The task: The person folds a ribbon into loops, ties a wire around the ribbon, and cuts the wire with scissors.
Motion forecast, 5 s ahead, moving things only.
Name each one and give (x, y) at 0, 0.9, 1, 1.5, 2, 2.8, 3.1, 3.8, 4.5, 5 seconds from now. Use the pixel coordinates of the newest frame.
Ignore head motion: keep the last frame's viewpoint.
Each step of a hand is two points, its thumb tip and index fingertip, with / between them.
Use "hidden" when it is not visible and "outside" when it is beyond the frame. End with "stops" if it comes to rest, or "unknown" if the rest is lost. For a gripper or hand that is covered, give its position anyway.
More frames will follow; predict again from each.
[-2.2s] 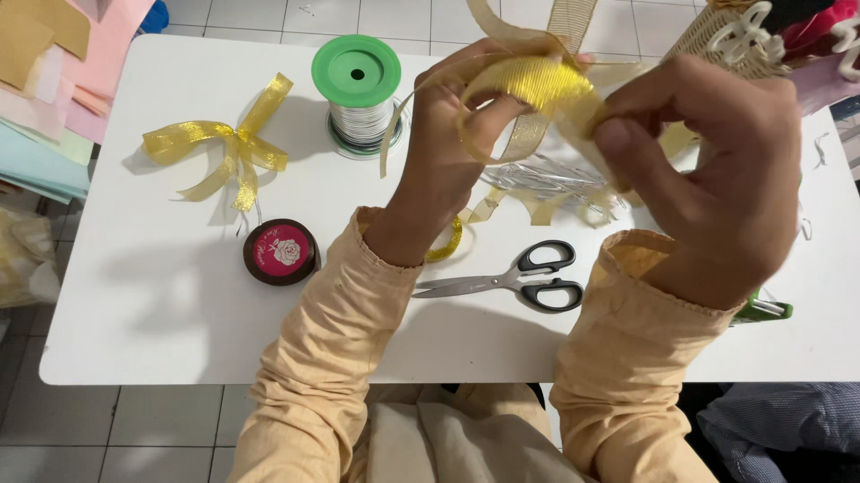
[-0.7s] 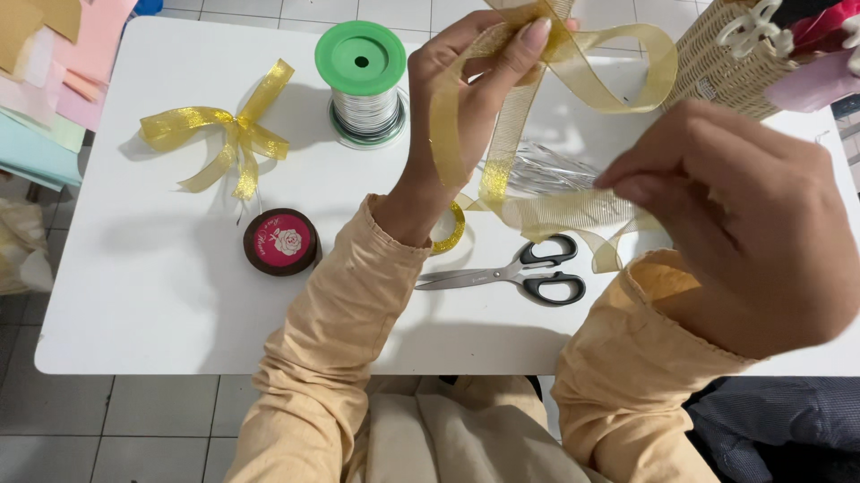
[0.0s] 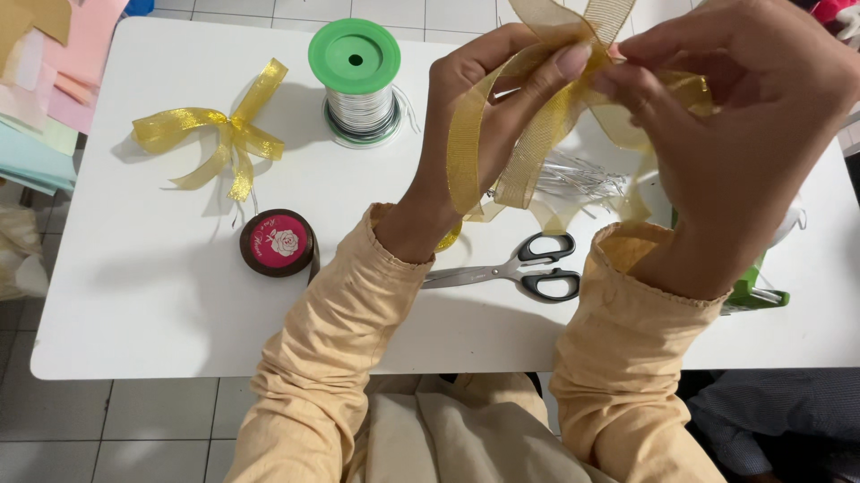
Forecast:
sheer gold ribbon: (583, 64) (588, 73) (586, 72) (547, 77) (560, 83) (572, 58) (571, 60) (574, 51) (552, 30) (539, 18)
left hand: (585, 57)/(589, 39) (584, 70)/(587, 71) (582, 79)/(595, 64) (537, 65)/(550, 44) (551, 71)/(548, 58) (558, 52)/(561, 22) (560, 55)/(568, 21) (555, 50)/(563, 45) (534, 28)/(532, 15) (523, 19)/outside
right hand: (579, 40)/(638, 46) (597, 36)/(645, 48) (593, 32)/(642, 46) (611, 122)/(669, 19) (663, 64)/(619, 48) (623, 30)/(659, 31) (590, 62)/(620, 38) (637, 26)/outside outside/(627, 7) (581, 11)/outside

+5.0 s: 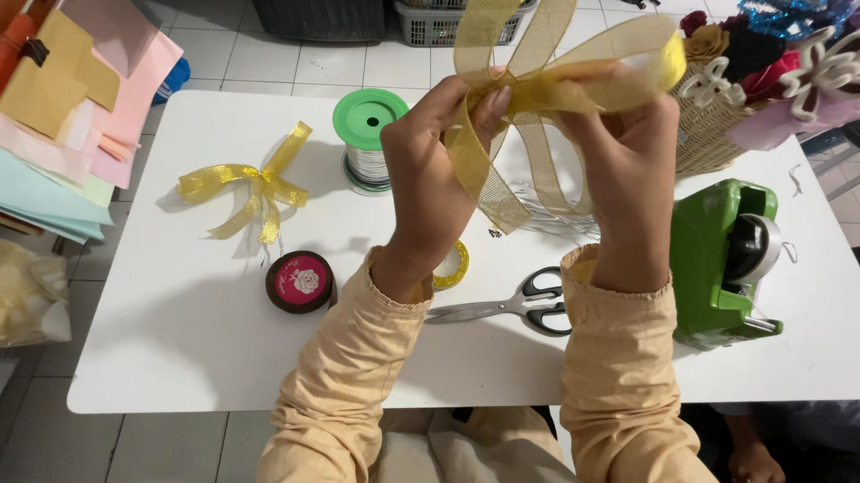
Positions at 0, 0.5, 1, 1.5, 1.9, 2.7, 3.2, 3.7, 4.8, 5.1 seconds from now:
sheer gold ribbon: (517, 94) (519, 91) (518, 91) (527, 115) (527, 100) (529, 107) (522, 114) (538, 108) (462, 102) (327, 83)
left hand: (504, 96)/(505, 80) (505, 101)/(490, 52) (502, 93)/(501, 77) (512, 121)/(512, 89) (514, 99)/(512, 91) (525, 120)/(515, 106) (519, 117)/(506, 116) (540, 119)/(522, 119) (464, 91)/(452, 88) (307, 61)/(279, 49)
right hand: (549, 89)/(548, 73) (579, 76)/(568, 81) (528, 131)/(541, 76) (527, 109)/(550, 88) (533, 109)/(551, 80) (524, 112)/(544, 100) (524, 121)/(557, 117) (535, 112)/(550, 106) (609, 134)/(603, 98) (530, 189)/(528, 188)

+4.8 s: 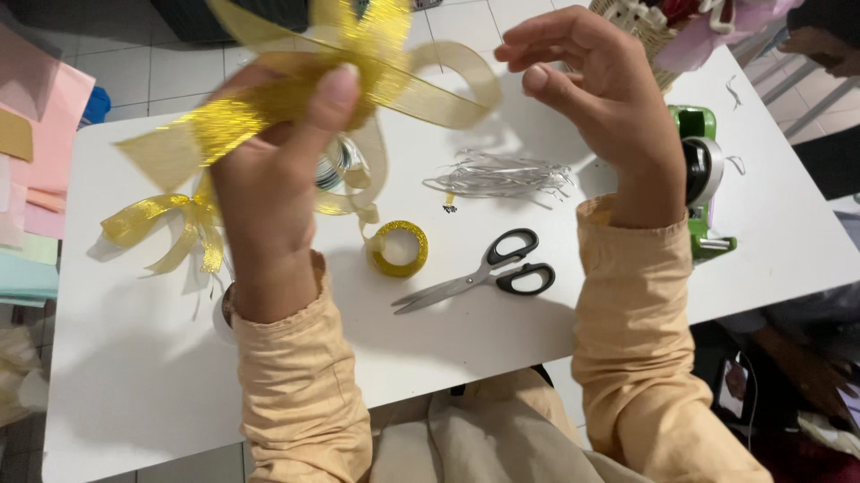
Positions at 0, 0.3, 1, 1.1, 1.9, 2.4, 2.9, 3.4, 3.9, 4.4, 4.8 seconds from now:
sheer gold ribbon: (347, 81) (178, 93) (207, 101) (223, 106) (384, 103) (437, 108) (445, 99) (429, 90) (430, 92) (440, 92) (418, 88)
silver wire tie: hidden hidden (496, 141) (507, 128) (598, 70) (569, 117) (546, 167) (465, 266) (483, 246) (542, 136) (510, 158)
left hand: (343, 69)/(333, 68) (138, 73)/(103, 65) (192, 76)/(176, 87) (209, 78)/(196, 93) (374, 98)/(375, 90) (431, 108)/(432, 104) (440, 103)/(437, 99) (422, 88)/(421, 89) (426, 88)/(421, 89) (435, 96)/(429, 93) (417, 88)/(411, 85)
right hand: (521, 81)/(508, 42) (472, 152)/(470, 151) (525, 104)/(533, 108) (544, 102)/(558, 105) (769, 198)/(766, 201) (713, 174)/(708, 160) (628, 193)/(616, 203) (525, 313)/(481, 284) (525, 285)/(493, 268) (574, 152)/(552, 156) (543, 173)/(535, 175)

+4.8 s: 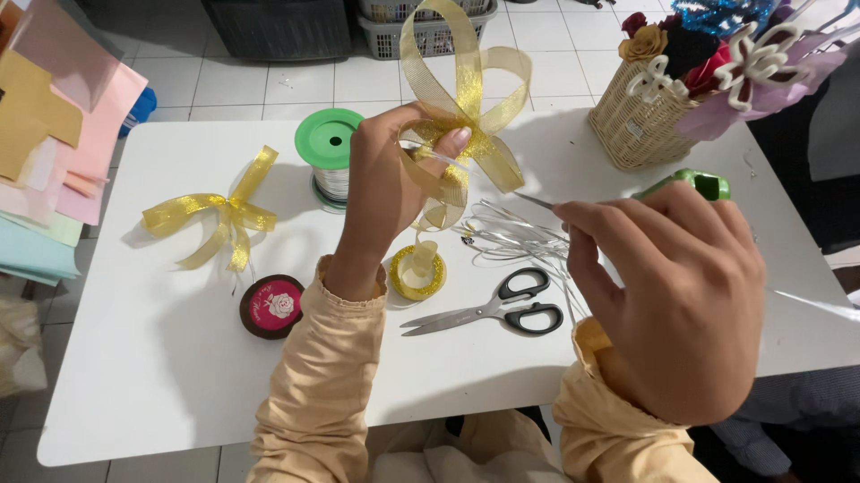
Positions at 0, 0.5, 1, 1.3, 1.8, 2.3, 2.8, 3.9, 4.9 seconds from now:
sheer gold ribbon: (469, 134) (492, 148) (489, 144) (499, 156) (491, 142) (481, 138) (483, 143) (399, 216) (329, 330)
silver wire tie: (544, 204) (498, 157) (501, 148) (511, 151) (499, 150) (494, 141) (503, 159) (495, 243) (441, 224)
left hand: (469, 134)/(463, 131) (501, 150)/(495, 151) (488, 153)/(483, 141) (493, 161)/(496, 149) (490, 151)/(490, 141) (477, 136)/(474, 130) (475, 146)/(472, 140) (392, 186)/(381, 214) (310, 297)/(354, 317)
right hand: (574, 220)/(567, 221) (503, 152)/(500, 152) (520, 137)/(542, 158) (546, 135)/(549, 161) (515, 136)/(513, 147) (509, 132)/(525, 149) (513, 154)/(528, 155) (571, 273)/(578, 279) (550, 261)/(558, 248)

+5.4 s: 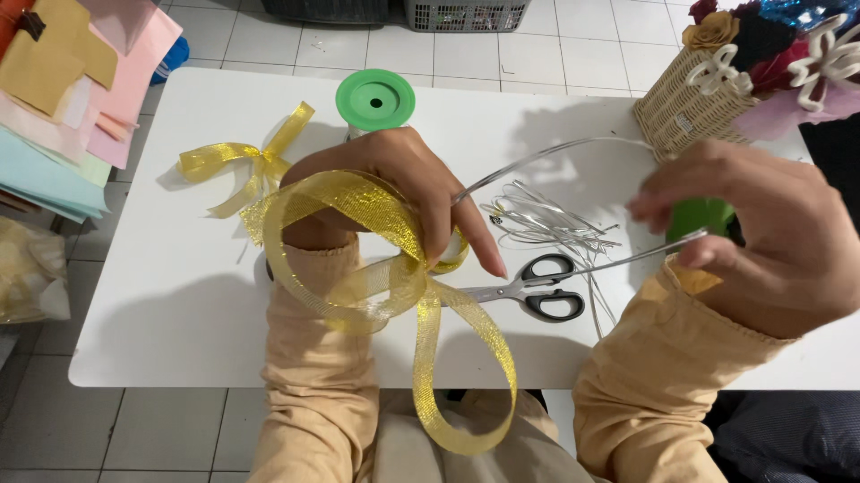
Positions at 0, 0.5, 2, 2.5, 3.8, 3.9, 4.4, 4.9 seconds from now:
sheer gold ribbon: (419, 275) (417, 255) (496, 190) (457, 199) (529, 134) (534, 135) (584, 179) (584, 208)
silver wire tie: (504, 172) (463, 129) (530, 193) (514, 110) (519, 47) (527, 45) (602, 143) (620, 188)
left hand: (356, 234)/(417, 261) (363, 203)/(425, 238) (429, 171)/(514, 166) (403, 178)/(466, 179) (496, 143)/(529, 126) (515, 140)/(536, 124) (569, 175)/(593, 171) (575, 208)/(602, 192)
right hand: (685, 252)/(648, 205) (631, 117)/(631, 128) (561, 274)/(641, 108) (590, 262)/(571, 136) (596, 143)/(588, 71) (588, 194)/(578, 87) (614, 218)/(583, 148) (589, 213)/(567, 139)

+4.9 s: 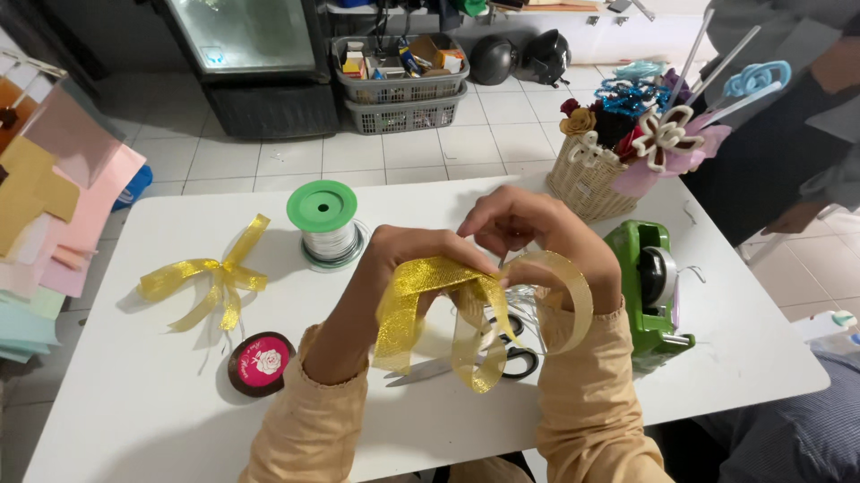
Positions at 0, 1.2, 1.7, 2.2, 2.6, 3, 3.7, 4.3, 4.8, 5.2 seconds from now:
sheer gold ribbon: (481, 282) (471, 261) (466, 244) (482, 236) (483, 247) (466, 259) (457, 296) (449, 284) (451, 299) (457, 307)
silver wire tie: (508, 262) (499, 238) (479, 255) (497, 258) (504, 260) (482, 238) (477, 273) (462, 263) (480, 281) (477, 293)
left hand: (474, 283)/(491, 268) (447, 255)/(475, 250) (449, 259)/(468, 234) (483, 248)/(476, 234) (487, 257)/(478, 249) (463, 250)/(472, 251) (461, 280)/(466, 289) (425, 290)/(456, 277) (431, 281)/(462, 291) (420, 292)/(468, 305)
right hand: (492, 284)/(466, 228) (482, 250)/(468, 230) (493, 265)/(487, 217) (481, 199)/(536, 187) (523, 238)/(531, 190) (496, 272)/(455, 219) (474, 287)/(477, 260) (463, 256)/(460, 255) (460, 300)/(468, 275) (464, 305)/(467, 294)

